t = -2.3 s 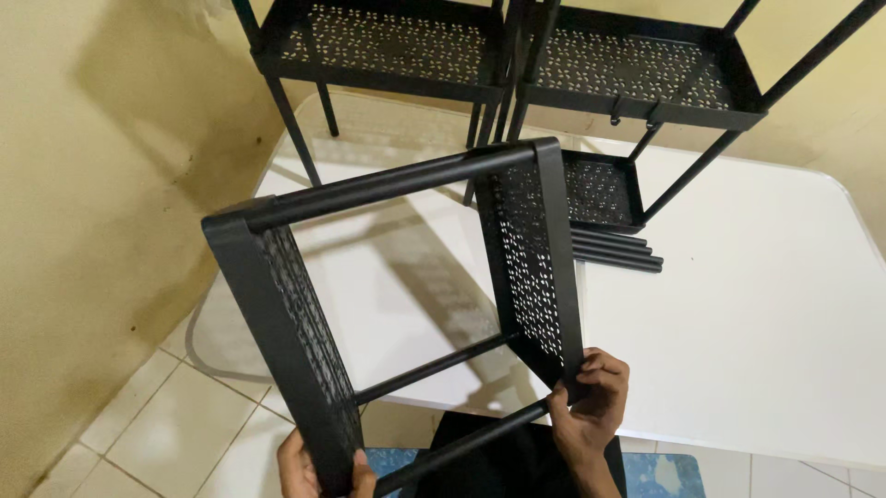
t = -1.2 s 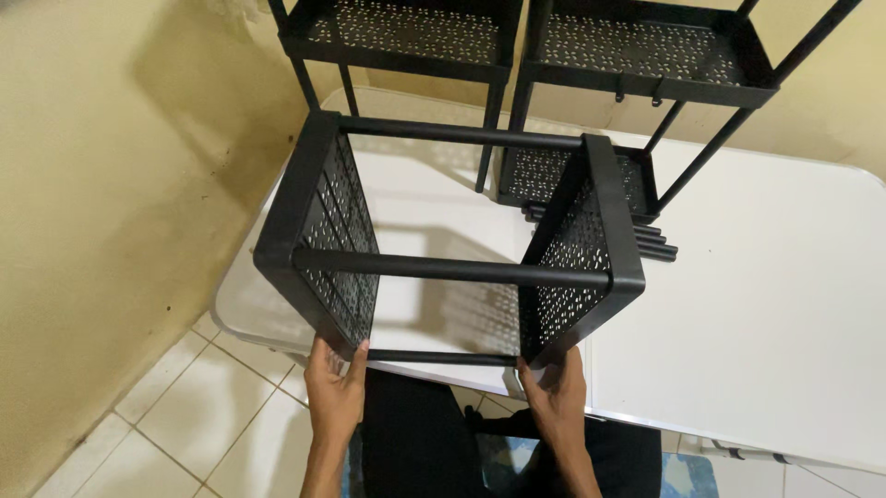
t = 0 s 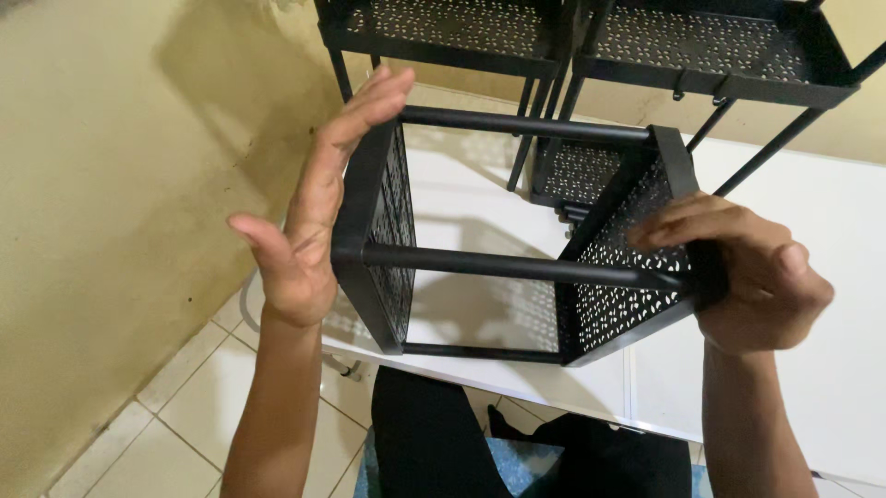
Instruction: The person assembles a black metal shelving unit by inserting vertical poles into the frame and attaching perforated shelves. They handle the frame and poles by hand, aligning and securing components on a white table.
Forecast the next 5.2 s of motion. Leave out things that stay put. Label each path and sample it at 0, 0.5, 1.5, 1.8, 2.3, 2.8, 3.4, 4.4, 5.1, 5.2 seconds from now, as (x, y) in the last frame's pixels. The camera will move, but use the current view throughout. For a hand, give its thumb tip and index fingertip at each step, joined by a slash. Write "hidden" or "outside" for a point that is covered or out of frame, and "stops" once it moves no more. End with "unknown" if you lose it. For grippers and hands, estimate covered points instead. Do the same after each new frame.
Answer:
black two-tier shelf frame: (505, 242) (514, 253) (474, 269) (467, 269) (451, 259) (451, 259) (456, 256) (460, 254) (452, 254) (440, 259)
left hand: (242, 234)/(409, 113) (471, 333)/(450, 269) (415, 392)/(425, 372) (408, 396)/(426, 369) (411, 408)/(399, 391) (282, 359)/(383, 280) (324, 367)/(398, 340) (437, 398)/(403, 371) (443, 426)/(400, 409) (437, 434)/(392, 421)
right hand: (799, 251)/(679, 243) (714, 304)/(659, 299) (543, 408)/(512, 377) (522, 426)/(500, 394) (551, 408)/(536, 399) (612, 279)/(570, 263) (603, 302)/(553, 319) (571, 316)/(586, 245) (570, 341)/(601, 265) (562, 347)/(600, 273)

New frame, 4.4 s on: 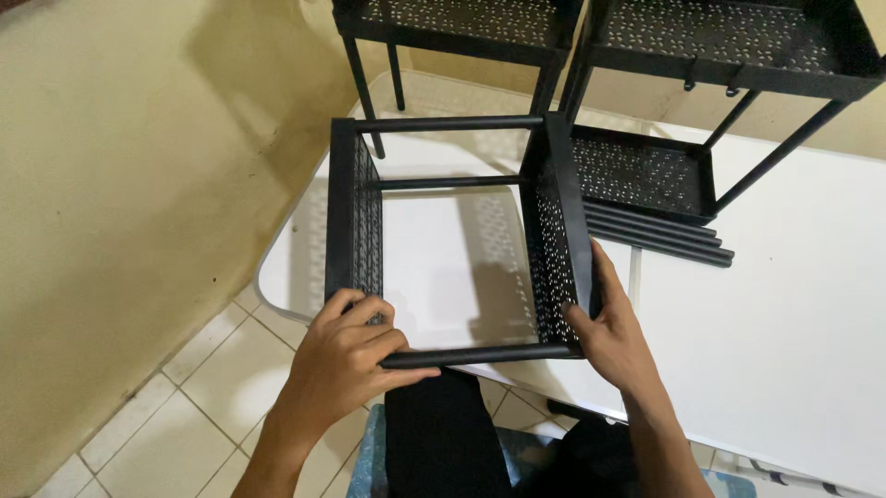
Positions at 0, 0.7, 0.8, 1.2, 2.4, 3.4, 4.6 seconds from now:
black two-tier shelf frame: (460, 242) (452, 242) (440, 246) (430, 232) (462, 225) (476, 224) (463, 216)
left hand: (429, 381)/(398, 353) (433, 407)/(392, 389) (428, 415)/(385, 400) (412, 387)/(380, 373) (329, 284)/(350, 266) (350, 286)/(367, 272) (380, 334)/(358, 326)
right hand: (569, 309)/(587, 238) (566, 333)/(601, 259) (558, 338)/(599, 267) (535, 333)/(580, 269) (588, 305)/(562, 278) (572, 293)/(554, 270) (552, 342)/(563, 331)

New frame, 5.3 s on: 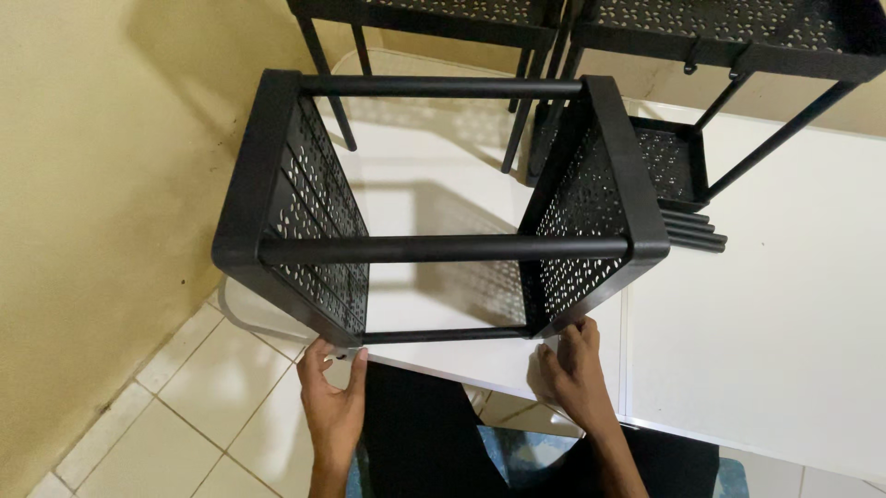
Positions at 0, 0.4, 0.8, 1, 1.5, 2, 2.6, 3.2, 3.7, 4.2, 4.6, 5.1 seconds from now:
black two-tier shelf frame: (443, 217) (440, 212) (451, 211) (457, 213) (457, 211) (461, 211) (457, 209) (451, 209) (445, 199) (426, 186) (411, 184) (410, 190)
short black pole: (681, 242) (681, 242) (681, 242) (681, 242) (681, 242) (681, 242) (681, 242) (681, 242) (681, 242) (650, 223) (662, 227) (689, 250)
left hand: (365, 354)/(330, 338) (372, 341)/(322, 323) (388, 335)/(347, 324) (396, 338)/(344, 324) (394, 336)/(342, 323) (394, 338)/(349, 325) (392, 337)/(348, 326) (390, 337)/(347, 328) (366, 314)/(345, 303) (351, 289)/(316, 282) (364, 288)/(302, 276) (492, 258)/(492, 223)
right hand: (543, 349)/(555, 333) (541, 348)/(553, 329) (543, 349)/(559, 333) (543, 349)/(562, 328) (542, 351)/(564, 324) (539, 349)/(565, 321) (538, 350)/(563, 320) (539, 351)/(561, 319) (565, 344)/(566, 312) (600, 271)/(612, 234) (600, 268)/(607, 245) (597, 256)/(599, 238)

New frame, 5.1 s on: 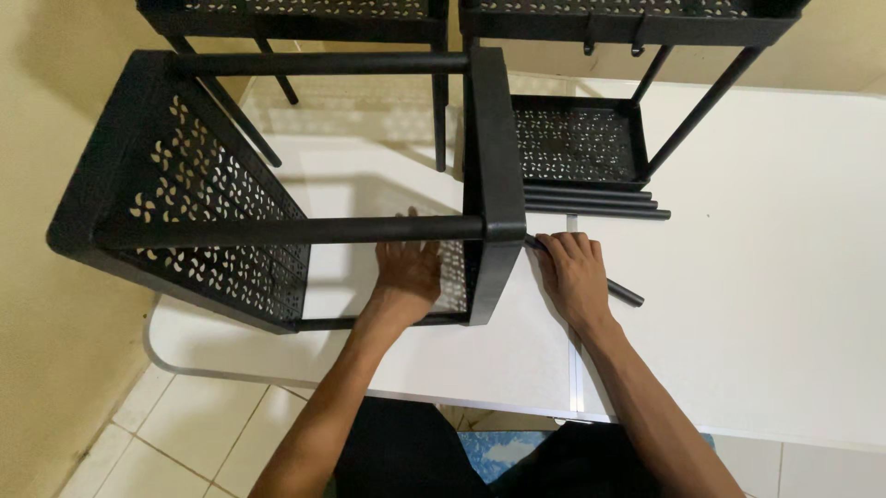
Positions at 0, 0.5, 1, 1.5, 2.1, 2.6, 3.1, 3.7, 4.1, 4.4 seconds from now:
black two-tier shelf frame: (339, 205) (338, 207) (337, 212) (338, 215) (341, 213) (340, 213) (358, 211) (355, 217) (353, 212) (351, 210)
short black pole: (581, 268) (572, 265) (576, 264) (573, 262) (574, 258) (575, 250) (585, 253) (581, 251) (575, 250) (569, 246)
left hand: (436, 266)/(432, 229) (456, 248)/(466, 217) (458, 256)/(471, 228) (460, 261)/(471, 227) (464, 260)/(471, 227) (465, 242)/(465, 230) (472, 245)/(475, 231) (472, 243)/(471, 231) stops
right hand: (539, 253)/(539, 235) (537, 268)/(530, 243) (530, 260)/(526, 245) (527, 261)/(521, 246) (522, 266)/(519, 244) (541, 257)/(544, 241) (554, 269)/(539, 246) (530, 269)/(537, 253) (526, 257)/(523, 243) (520, 251)/(514, 235)

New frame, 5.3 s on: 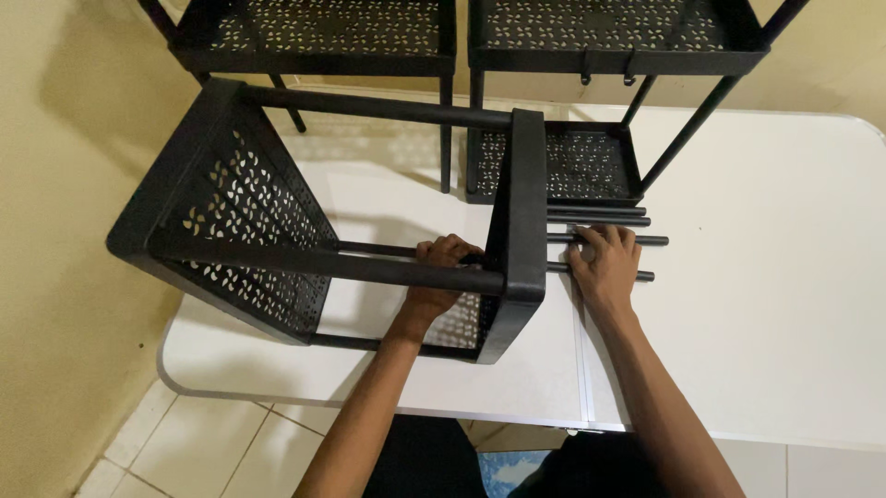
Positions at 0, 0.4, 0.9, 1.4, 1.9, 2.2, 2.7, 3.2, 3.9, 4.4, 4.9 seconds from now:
black two-tier shelf frame: (367, 232) (370, 232) (361, 236) (365, 239) (361, 233) (369, 230) (372, 232) (370, 223) (392, 220) (399, 210) (394, 212)
short black pole: (598, 239) (604, 248) (583, 259) (588, 263) (580, 262) (579, 264) (583, 261) (583, 271) (591, 283) (591, 300) (588, 310)
left hand: (484, 269)/(480, 256) (483, 269)/(481, 255) (478, 268)/(479, 252) (485, 268)/(485, 258) (482, 261)/(485, 253) (482, 267)/(480, 256) (486, 264)/(479, 255) (478, 261)/(480, 255) (467, 267)/(470, 254) (466, 281)/(461, 243) (469, 287)/(456, 248)
right hand: (571, 250)/(579, 230) (573, 250)/(577, 229) (558, 287)/(550, 259) (557, 283)/(553, 266) (556, 283)/(550, 269) (553, 284)/(547, 264) (566, 287)/(556, 265) (554, 289)/(546, 264) (564, 287)/(553, 270) (567, 287)/(553, 257) (564, 296)/(550, 256)

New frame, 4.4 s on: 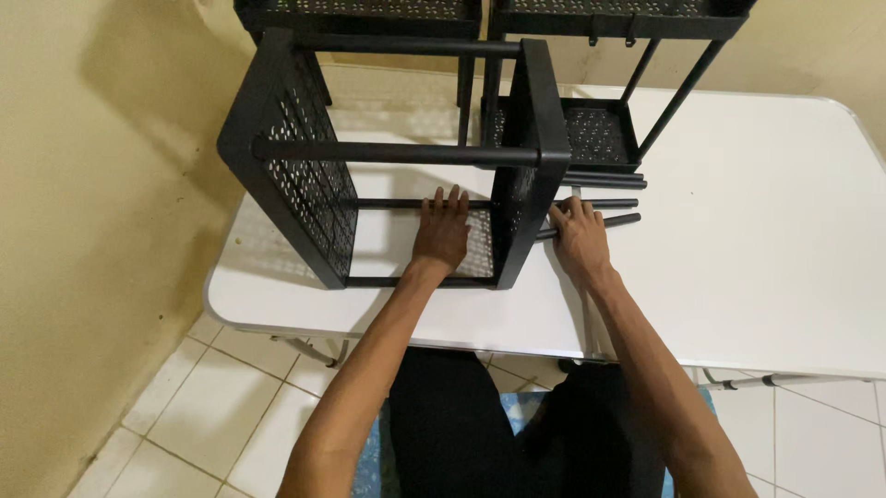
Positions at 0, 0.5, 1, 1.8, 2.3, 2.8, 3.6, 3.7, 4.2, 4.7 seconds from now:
black two-tier shelf frame: (406, 163) (401, 165) (398, 172) (397, 169) (391, 166) (393, 162) (387, 165) (387, 165) (390, 167) (394, 165)
short black pole: (581, 227) (576, 232) (576, 239) (587, 234) (586, 239) (595, 279) (586, 276) stops
left hand: (468, 230)/(463, 195) (471, 234)/(458, 200) (470, 236)/(458, 202) (466, 228)/(467, 218) (488, 286)/(487, 270) (497, 290)/(485, 271) stops
right hand: (561, 230)/(548, 202) (559, 240)/(545, 201) (558, 246)/(547, 206) (549, 230)/(555, 213) (555, 248)/(560, 239) (567, 293)/(570, 273) (547, 289)/(549, 275) stops

